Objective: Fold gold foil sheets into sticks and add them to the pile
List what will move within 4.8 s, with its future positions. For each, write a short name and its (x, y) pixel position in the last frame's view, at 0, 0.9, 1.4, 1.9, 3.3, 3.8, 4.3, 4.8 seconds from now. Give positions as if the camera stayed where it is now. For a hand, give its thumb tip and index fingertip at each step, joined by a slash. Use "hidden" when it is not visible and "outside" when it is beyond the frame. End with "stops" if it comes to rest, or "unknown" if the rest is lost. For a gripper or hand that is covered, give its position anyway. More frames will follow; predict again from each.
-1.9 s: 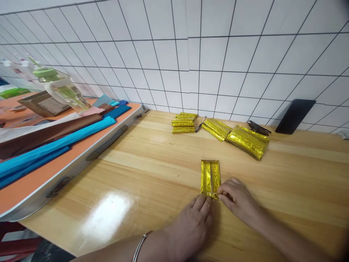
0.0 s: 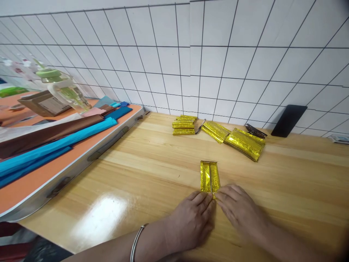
folded gold foil sheet: (210, 179) (210, 178) (205, 176) (205, 175) (207, 169) stops
left hand: (215, 227)/(217, 203) (202, 216)/(213, 206) (208, 218)/(217, 205) (227, 226)/(229, 203) (200, 192)/(201, 166) (194, 179)/(201, 164) (192, 176)/(199, 170) (192, 171)/(198, 166)
right hand: (220, 202)/(213, 197) (223, 229)/(213, 203) (226, 207)/(217, 190) (225, 183)/(221, 173) (219, 180)/(217, 166) (216, 187)/(215, 168) (216, 186)/(215, 168) (218, 181)/(215, 167)

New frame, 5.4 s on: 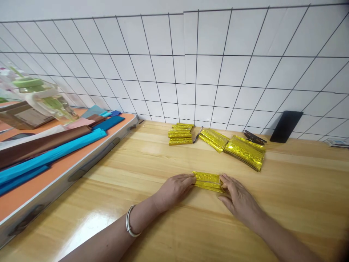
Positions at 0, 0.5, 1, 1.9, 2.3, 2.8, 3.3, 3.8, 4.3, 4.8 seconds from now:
left hand: (193, 187)/(198, 182) (192, 190)/(196, 189) (192, 190)/(197, 190) (191, 193)/(200, 189) (192, 190)/(197, 186) (191, 190)/(195, 191) (193, 186)/(194, 189) (192, 189)/(194, 191) (192, 189)/(192, 192) (191, 188)/(190, 192)
right hand: (223, 195)/(221, 178) (226, 194)/(221, 193) (225, 194)/(222, 194) (226, 195)/(213, 191) (225, 194)/(215, 188) (225, 194)/(221, 194) (225, 193)/(224, 198) stops

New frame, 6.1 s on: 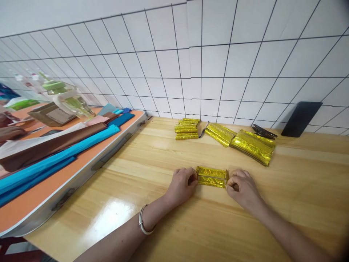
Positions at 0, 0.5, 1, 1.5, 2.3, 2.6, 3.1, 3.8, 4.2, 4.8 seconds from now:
left hand: (194, 181)/(195, 181) (195, 180)/(196, 181) (194, 181)/(198, 182) (197, 186)/(208, 184) (212, 201)/(215, 190) (214, 204)/(217, 191) (220, 209)/(223, 190) (211, 213)/(212, 189) (208, 213)/(212, 189) (199, 206)/(208, 189)
right hand: (231, 186)/(229, 188) (230, 186)/(230, 188) (228, 185)/(231, 185) (229, 185)/(230, 185) (229, 185)/(230, 185) (231, 185)/(231, 185) (237, 185)/(234, 187) (224, 203)/(217, 188) (223, 198)/(214, 184) (229, 200)/(218, 186)

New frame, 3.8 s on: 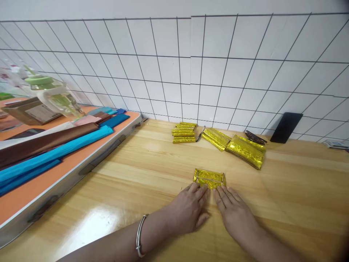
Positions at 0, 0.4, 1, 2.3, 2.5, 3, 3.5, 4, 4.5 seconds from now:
left hand: (209, 216)/(210, 192) (207, 216)/(210, 192) (198, 209)/(207, 192) (195, 202)/(202, 192) (196, 203)/(203, 193) (189, 185)/(195, 179) (190, 188)/(199, 179) (192, 195)/(200, 180) (192, 192)/(200, 178)
right hand: (221, 206)/(214, 191) (220, 201)/(211, 187) (225, 203)/(215, 189) (235, 205)/(222, 192) (236, 203)/(222, 192) (235, 202)/(222, 191) stops

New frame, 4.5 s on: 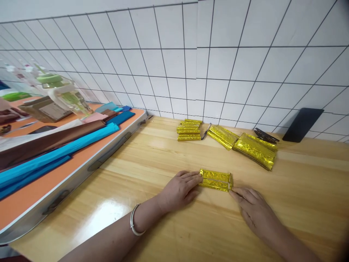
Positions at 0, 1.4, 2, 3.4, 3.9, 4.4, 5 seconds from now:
left hand: (198, 192)/(206, 179) (200, 185)/(205, 185) (199, 183)/(203, 181) (197, 182)/(200, 176) (198, 183)/(202, 188) (204, 191)/(213, 190) (206, 202)/(214, 192)
right hand: (242, 204)/(229, 192) (242, 203)/(229, 192) (243, 203)/(229, 192) (245, 204)/(230, 193) (245, 204)/(229, 192) (246, 204)/(229, 192) (235, 206)/(226, 192)

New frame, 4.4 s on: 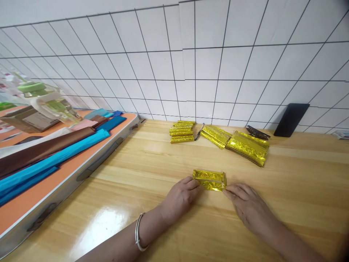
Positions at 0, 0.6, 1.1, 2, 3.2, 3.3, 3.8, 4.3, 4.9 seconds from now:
folded gold foil sheet: (209, 180) (209, 180) (210, 180) (212, 187) stops
left hand: (196, 193)/(206, 191) (200, 203)/(207, 192) (201, 201)/(207, 192) (204, 200)/(207, 184) (201, 186)/(217, 184) (201, 186)/(217, 185) (200, 178)/(212, 172) (195, 206)/(204, 189) (195, 201)/(200, 194)
right hand: (239, 202)/(223, 192) (228, 205)/(220, 191) (233, 202)/(224, 192) (228, 231)/(219, 228) (234, 194)/(225, 190) (234, 193)/(225, 190) (236, 189)/(228, 189) (233, 194)/(227, 192) (233, 195)/(225, 185)

